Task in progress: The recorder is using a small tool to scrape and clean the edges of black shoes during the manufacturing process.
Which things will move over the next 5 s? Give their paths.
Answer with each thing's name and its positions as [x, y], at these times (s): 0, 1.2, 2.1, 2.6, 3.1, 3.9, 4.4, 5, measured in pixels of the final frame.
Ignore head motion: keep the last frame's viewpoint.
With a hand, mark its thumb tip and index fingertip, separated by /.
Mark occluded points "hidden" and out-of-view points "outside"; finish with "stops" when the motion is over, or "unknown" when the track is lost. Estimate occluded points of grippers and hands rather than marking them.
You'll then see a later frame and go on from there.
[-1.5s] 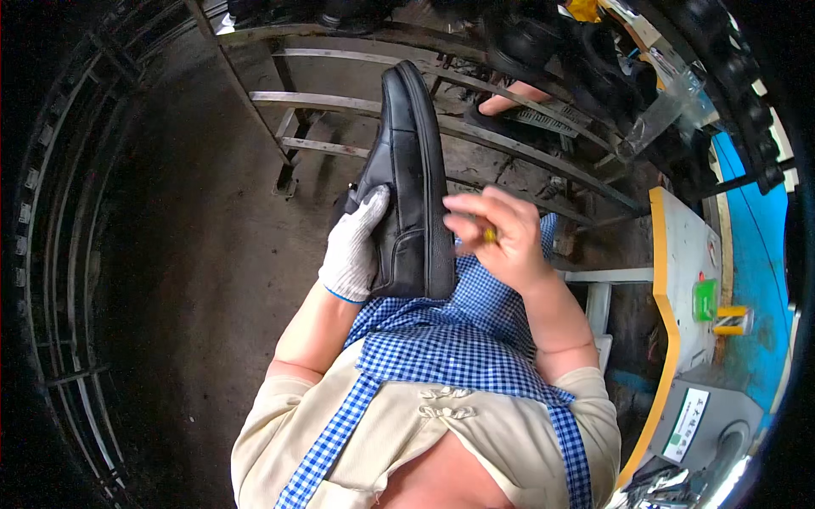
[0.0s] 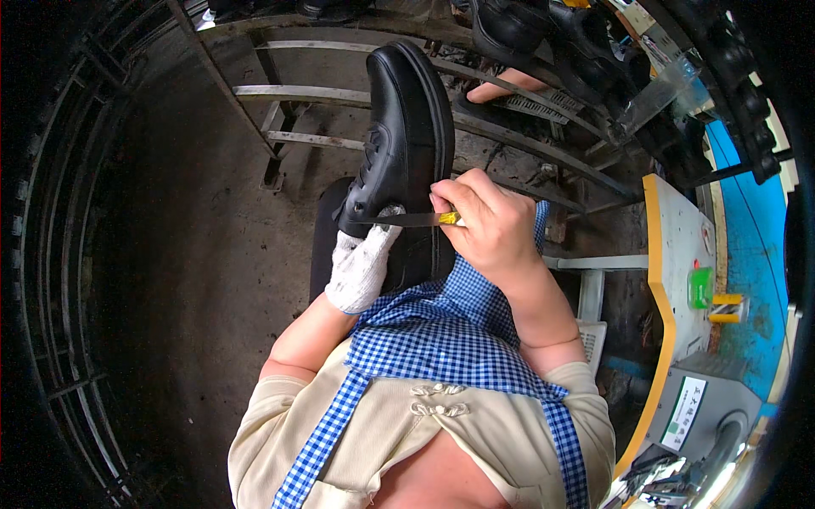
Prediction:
small knife with yellow handle: [427, 219] [426, 215] [438, 209] [457, 234] [474, 182] [493, 118] [459, 205] [451, 225]
black leather shoe: [402, 159] [402, 149] [410, 164] [398, 177] [409, 241] [480, 47] [480, 47] hidden
black leather shoe: hidden hidden hidden hidden [311, 14] [311, 14] [378, 32] [399, 194]
left hand: [393, 223]/[385, 194] [398, 224]/[391, 192] [394, 219]/[388, 189] [380, 198]/[389, 173] [397, 308]/[395, 273] [376, 194]/[378, 158] [374, 39]/[361, 16] [344, 199]/[362, 185]
right hand: [439, 211]/[443, 195] [437, 211]/[445, 195] [434, 210]/[455, 192] [448, 237]/[465, 222] [426, 342]/[432, 299] [505, 84]/[469, 89] [436, 219]/[418, 236] [416, 227]/[433, 168]

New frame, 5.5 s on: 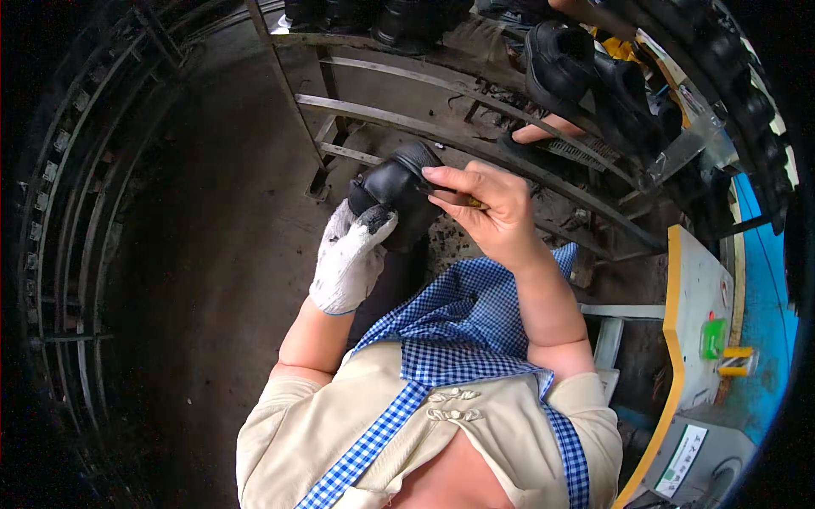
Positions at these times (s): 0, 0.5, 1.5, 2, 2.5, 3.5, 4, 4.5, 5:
small knife with yellow handle: [452, 199] [476, 202] [512, 208] [499, 229] [481, 255] [519, 271] [547, 233] [568, 201] [530, 124]
black leather shoe: [397, 191] [409, 211] [433, 179] [427, 215] [427, 276] [455, 282] [421, 204] [443, 180] outside
left hand: [390, 216]/[393, 176] [420, 256]/[428, 235] [416, 265]/[435, 254] [378, 187]/[360, 143] [444, 255]/[442, 197] [463, 274]/[470, 215] [337, 147]/[340, 136] [322, 149]/[334, 129] [321, 160]/[322, 141]
right hand: [442, 201]/[430, 172] [485, 185]/[474, 183] [487, 253]/[485, 206] [486, 246]/[456, 236] [490, 243]/[480, 223] [518, 271]/[526, 262] [471, 283]/[497, 227] [522, 247]/[521, 208] outside

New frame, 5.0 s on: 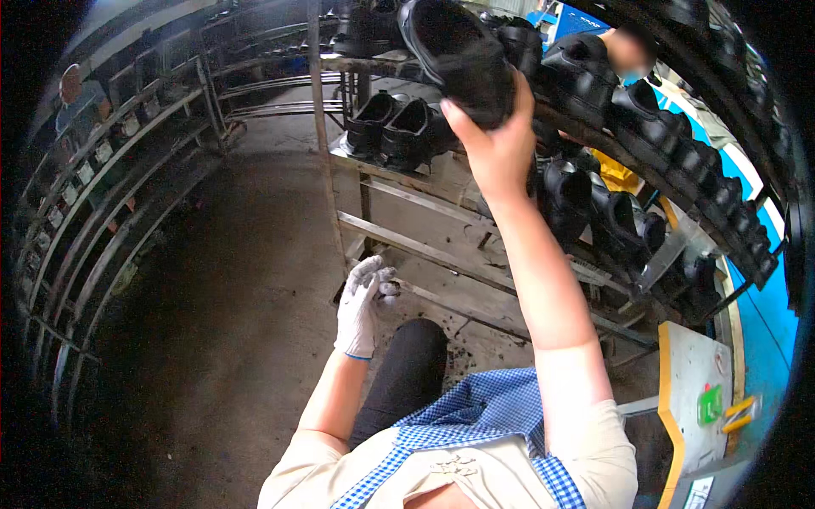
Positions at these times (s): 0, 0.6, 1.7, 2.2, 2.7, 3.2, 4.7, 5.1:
small knife with yellow handle: [533, 259] [483, 177] [464, 306] [467, 345] [496, 338] [502, 320] [499, 349] [475, 352]
black leather shoe: [458, 57] [447, 40] hidden hidden hidden hidden hidden hidden
black leather shoe: [367, 28] [367, 28] [427, 321] [440, 325] [445, 327] [433, 329] [446, 328] [429, 324]
left hand: [375, 277]/[375, 260] [360, 63]/[338, 31] [384, 310]/[406, 297] [447, 346]/[448, 325] [456, 347]/[456, 331] [457, 347]/[459, 328] [469, 356]/[468, 330] [465, 354]/[465, 324]
right hand: [447, 109]/[509, 75] [452, 197]/[460, 173] [443, 327]/[440, 286] [461, 343]/[460, 318] [465, 324]/[476, 321] [473, 318]/[482, 325] [483, 331]/[488, 326] [484, 336]/[483, 323]

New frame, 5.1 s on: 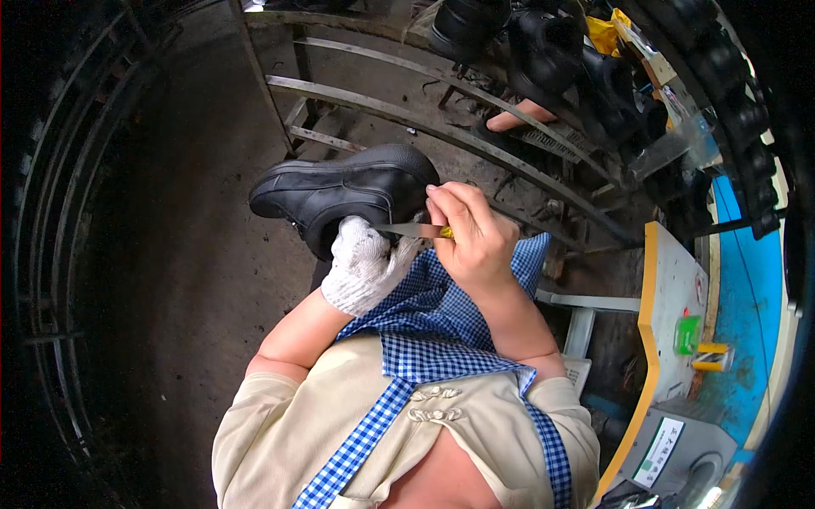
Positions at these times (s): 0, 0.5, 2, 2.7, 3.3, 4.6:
small knife with yellow handle: [425, 230] [458, 228] hidden [467, 214] [474, 185] [448, 274]
black leather shoe: [346, 193] [377, 199] [387, 195] [392, 180] [410, 166] [407, 284]
left hand: [413, 232]/[412, 191] [420, 230]/[417, 201] [418, 230]/[416, 201] [389, 189]/[391, 169] [366, 259]/[373, 233] [449, 273]/[455, 220]
right hand: [438, 207]/[436, 190] [443, 200]/[448, 191] [455, 206]/[463, 199] [446, 222]/[445, 207] [474, 229]/[460, 199] [490, 258]/[489, 249]

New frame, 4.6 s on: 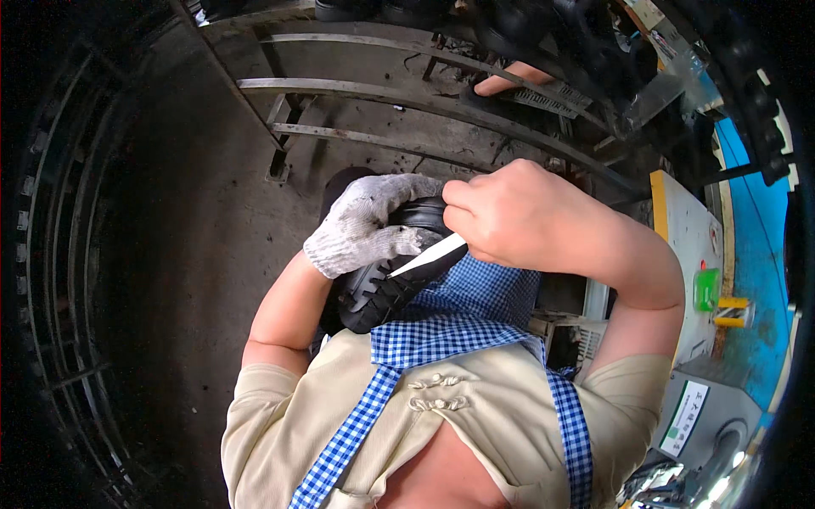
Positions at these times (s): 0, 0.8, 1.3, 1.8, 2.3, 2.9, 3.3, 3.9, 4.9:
small knife with yellow handle: [436, 252] [462, 226] [473, 200] [483, 138] [457, 199] [406, 176] [440, 183] [406, 197] [436, 206]
black leather shoe: [395, 267] [334, 178] [366, 159] [376, 165] [343, 171] [354, 189] [360, 186] stops
left hand: [436, 251]/[439, 193] [245, 131]/[265, 117] [249, 149]/[258, 133] [350, 210]/[341, 149] [319, 174]/[323, 160] [376, 200]/[382, 182] [376, 200]/[380, 195] [383, 209]/[388, 196] [394, 229]/[393, 210]
right hand: [479, 229]/[476, 220] [441, 258]/[446, 179] [471, 178]/[443, 173] [436, 195]/[444, 129] [433, 210]/[441, 164] [426, 197]/[416, 171] [456, 199]/[420, 181] [428, 198]/[419, 176] [440, 204]/[455, 185]

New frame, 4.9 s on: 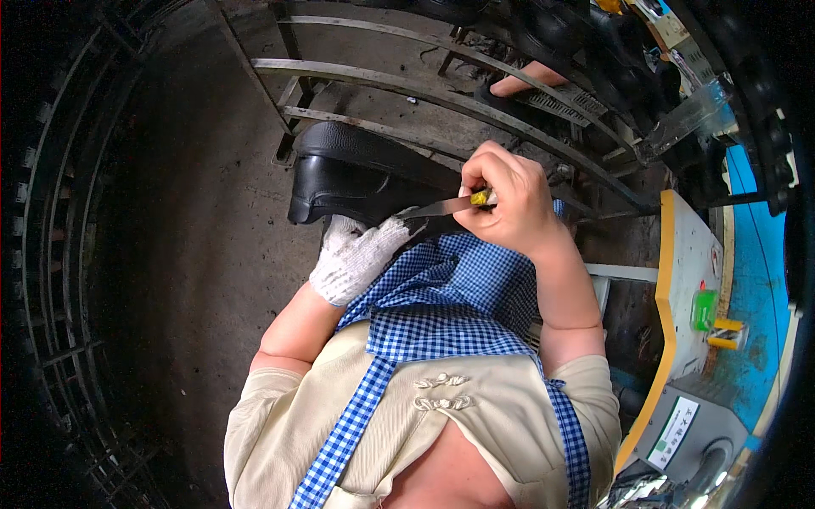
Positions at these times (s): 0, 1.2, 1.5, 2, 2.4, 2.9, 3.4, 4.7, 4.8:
small knife with yellow handle: [453, 205] [516, 171] [511, 143] [540, 96] [469, 175] [497, 176] [498, 176] [436, 163] [416, 164]
black leather shoe: [379, 178] [431, 175] [432, 183] [405, 170] [120, 45] hidden hidden hidden hidden
black leather shoe: hidden outside outside outside outside outside outside [336, 135] [345, 141]
left hand: [409, 224]/[408, 205] [353, 169]/[394, 167] [329, 220]/[368, 214] [375, 255]/[354, 206] [130, 170]/[148, 128] unknown
right hand: [457, 203]/[476, 186] [470, 194]/[494, 161] [467, 180]/[493, 157] [491, 137]/[508, 110] [448, 188]/[459, 162] [483, 186]/[485, 174] [488, 187]/[485, 182] [399, 165]/[418, 107] [399, 171]/[403, 131]

